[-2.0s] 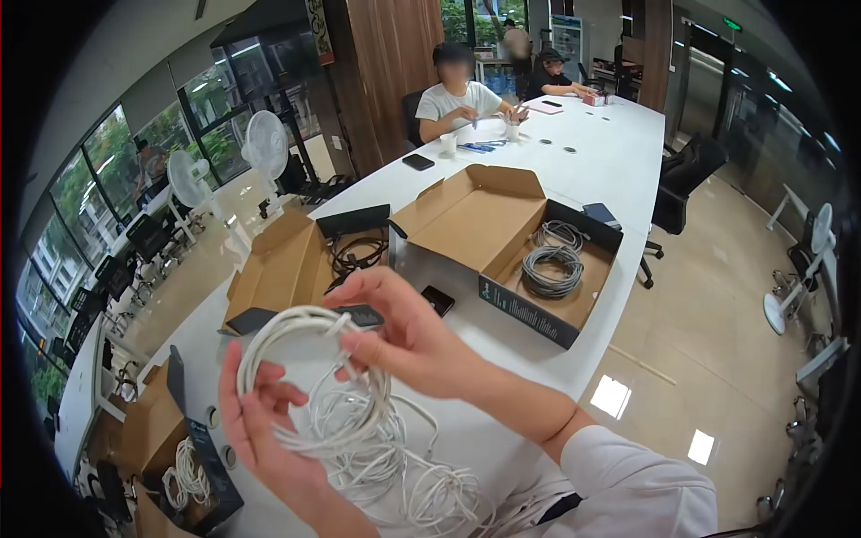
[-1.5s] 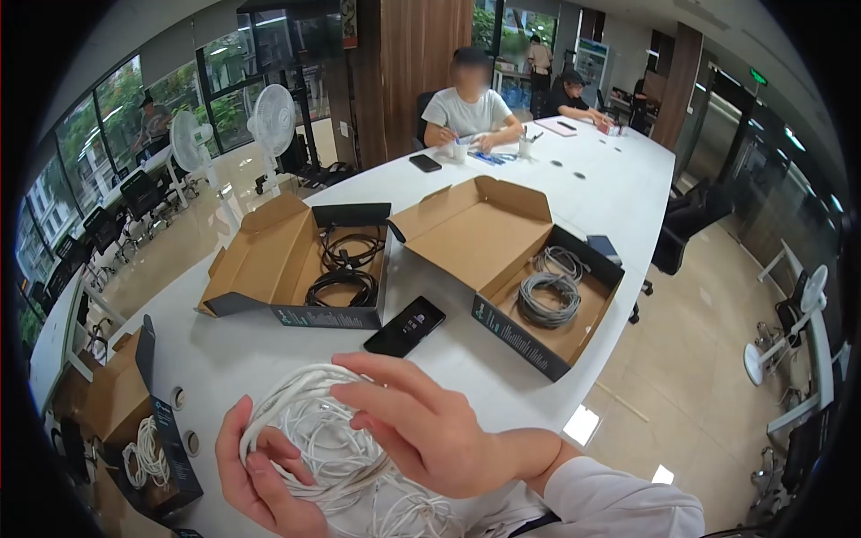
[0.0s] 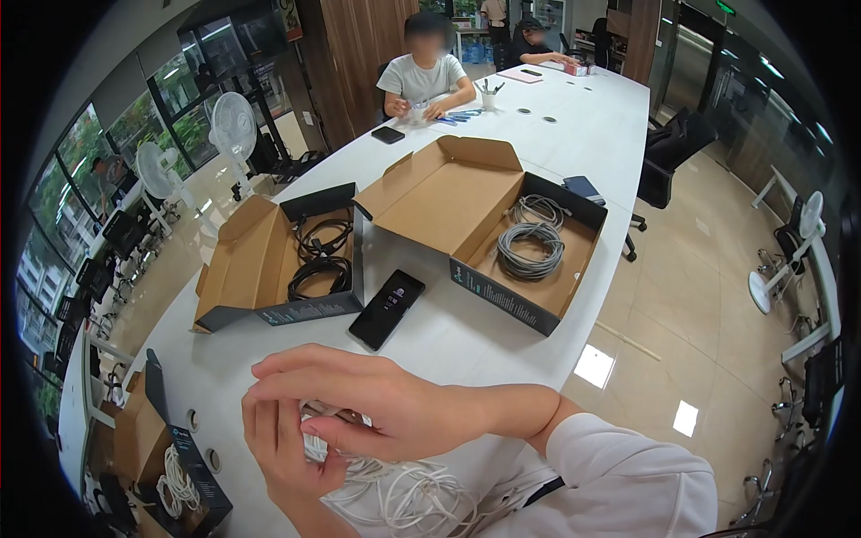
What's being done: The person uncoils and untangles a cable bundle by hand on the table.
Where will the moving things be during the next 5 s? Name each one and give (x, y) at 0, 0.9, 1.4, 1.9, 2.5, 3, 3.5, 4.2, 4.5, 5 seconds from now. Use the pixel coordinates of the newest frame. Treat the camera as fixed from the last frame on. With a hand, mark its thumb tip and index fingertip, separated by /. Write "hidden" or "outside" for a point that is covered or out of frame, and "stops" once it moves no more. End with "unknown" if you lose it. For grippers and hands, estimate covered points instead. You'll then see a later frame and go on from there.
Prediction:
coiled white cable: (323, 433) (323, 435) (316, 432) (311, 429) (291, 430) (310, 432) (317, 431) (319, 445) (323, 462) (318, 455)
left hand: (342, 432)/(285, 378) (347, 455)/(303, 404) (359, 457)/(307, 416) (346, 456)/(297, 422) (290, 420)/(259, 397) (299, 417)/(285, 404) (297, 424)/(304, 422) (325, 459)/(317, 434) (321, 484)/(311, 441) (296, 504)/(306, 425)
right hand: (314, 423)/(261, 391) (315, 430)/(259, 395) (313, 446)/(259, 379) (306, 448)/(260, 383) (303, 411)/(278, 382) (319, 429)/(271, 411) (319, 436)/(291, 418) (332, 455)/(271, 435) (330, 473)/(251, 443) (320, 457)/(257, 424)

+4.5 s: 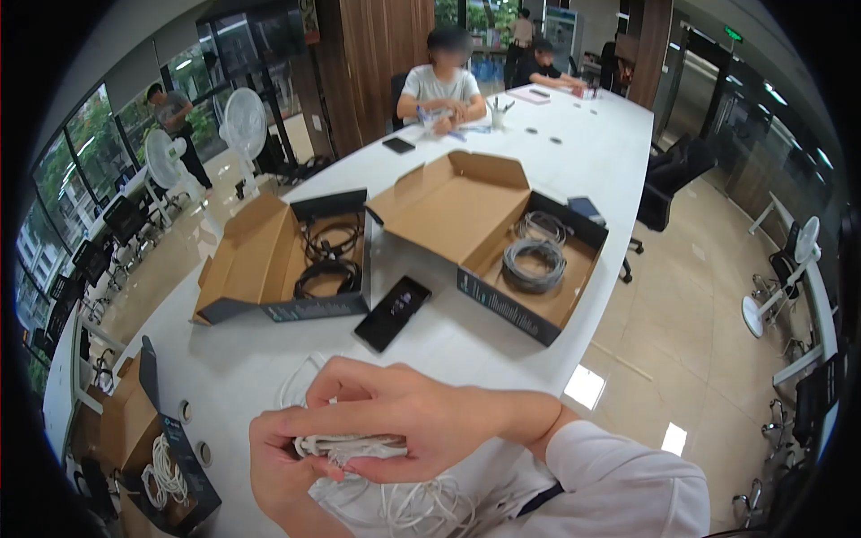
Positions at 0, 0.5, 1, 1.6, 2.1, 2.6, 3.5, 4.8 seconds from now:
coiled white cable: (347, 448) (341, 441) (345, 455) (351, 431) (353, 402) stops
left hand: (342, 472)/(329, 429) (318, 491)/(323, 414) (309, 456)/(326, 437) (329, 448)/(317, 412) (319, 401)/(314, 371) (326, 413)/(317, 384) stops
right hand: (353, 459)/(281, 424) (344, 443)/(289, 404) (350, 453)/(296, 428) (360, 434)/(302, 383) (336, 399)/(299, 342) (331, 395)/(300, 351) (329, 397)/(298, 352) (343, 398)/(293, 355)

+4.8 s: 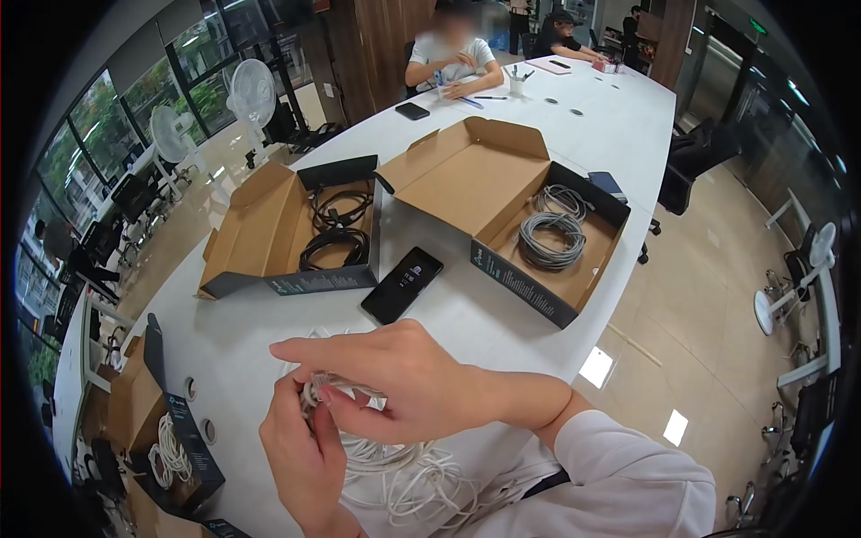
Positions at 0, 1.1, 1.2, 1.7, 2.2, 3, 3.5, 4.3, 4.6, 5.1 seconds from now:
coiled white cable: (343, 397) (347, 395) (347, 394) (348, 405) (327, 409) (327, 411) (330, 411) (327, 414) stops
right hand: (337, 393)/(280, 347) (331, 395)/(289, 354) (332, 395)/(291, 355) (342, 407)/(283, 365) (342, 405)/(281, 354) (341, 404)/(278, 356) (344, 402)/(277, 354) (342, 408)/(280, 358) (347, 408)/(282, 362) (339, 405)/(280, 377)

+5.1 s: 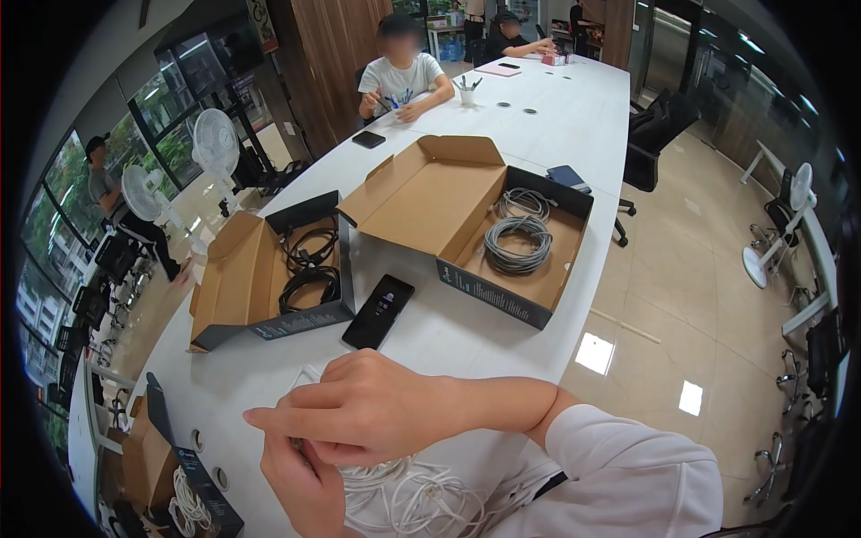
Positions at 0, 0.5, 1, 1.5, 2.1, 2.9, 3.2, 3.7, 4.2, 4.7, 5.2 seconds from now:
coiled white cable: (304, 447) (313, 451) (310, 427) (311, 452) (318, 430) (321, 425) stops
left hand: (301, 425)/(293, 402) (319, 423)/(306, 401) (314, 420)/(291, 395) (321, 422)/(301, 397) (297, 424)/(286, 405) (298, 424)/(291, 402) (298, 426)/(292, 407) (297, 426)/(294, 407) (301, 428)/(294, 410) (302, 430)/(293, 408) (308, 432)/(296, 412)
right hand: (315, 435)/(256, 415) (321, 439)/(257, 409) (316, 429)/(253, 397) (319, 442)/(255, 403) (311, 433)/(288, 406) (308, 430)/(290, 410) (311, 437)/(291, 414) (313, 436)/(293, 414) (315, 438)/(290, 414) (312, 437)/(293, 415) (316, 442)/(284, 411)

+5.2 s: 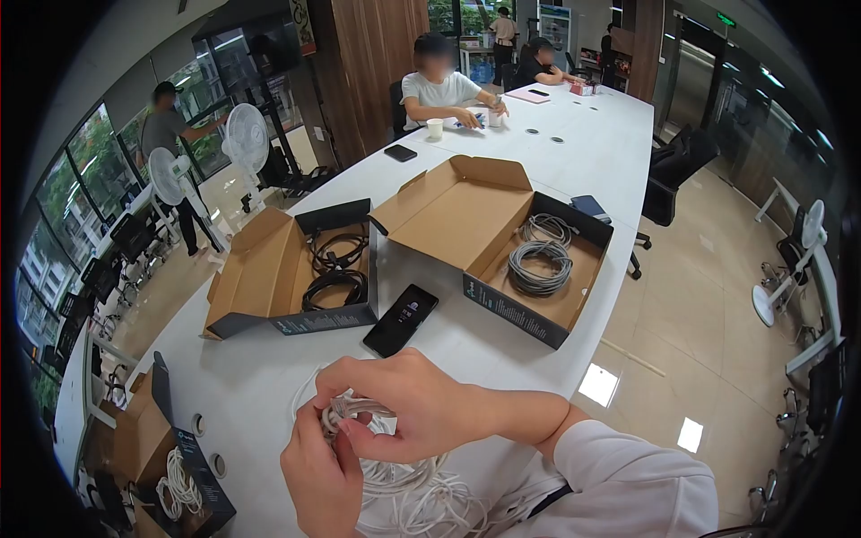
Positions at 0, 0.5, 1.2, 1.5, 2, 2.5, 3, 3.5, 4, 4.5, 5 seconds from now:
coiled white cable: (358, 414) (332, 465) (343, 505) (346, 499) (329, 502) (303, 484) (296, 451) (313, 429) (301, 503) (159, 485) (158, 474)
left hand: (336, 421)/(326, 400) (317, 480)/(302, 463) (339, 523)/(290, 476) (347, 517)/(301, 467) (340, 523)/(290, 473) (320, 506)/(234, 450) (277, 515)/(219, 490) (284, 477)/(316, 458) (293, 527)/(309, 516) (168, 494)/(167, 486) (162, 488)/(162, 484)
right hand: (351, 428)/(324, 394) (338, 472)/(298, 454) (366, 514)/(310, 504) (372, 508)/(319, 503) (347, 503)/(309, 503) (335, 487)/(294, 476) (358, 456)/(319, 449) (358, 494)/(340, 498) (356, 536)/outside (370, 417)/(359, 426) (402, 382)/(395, 387)

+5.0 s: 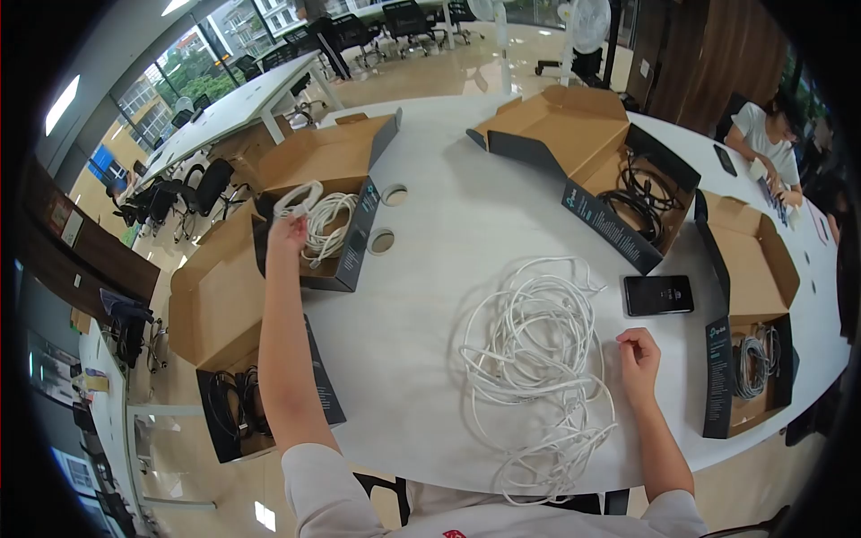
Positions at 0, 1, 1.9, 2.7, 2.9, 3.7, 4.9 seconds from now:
coiled white cable: (299, 200) (287, 214) (295, 221) stops
left hand: (289, 213)/(292, 210) (282, 202)/(281, 210) (424, 249)/(415, 226) (434, 260)/(434, 241) stops

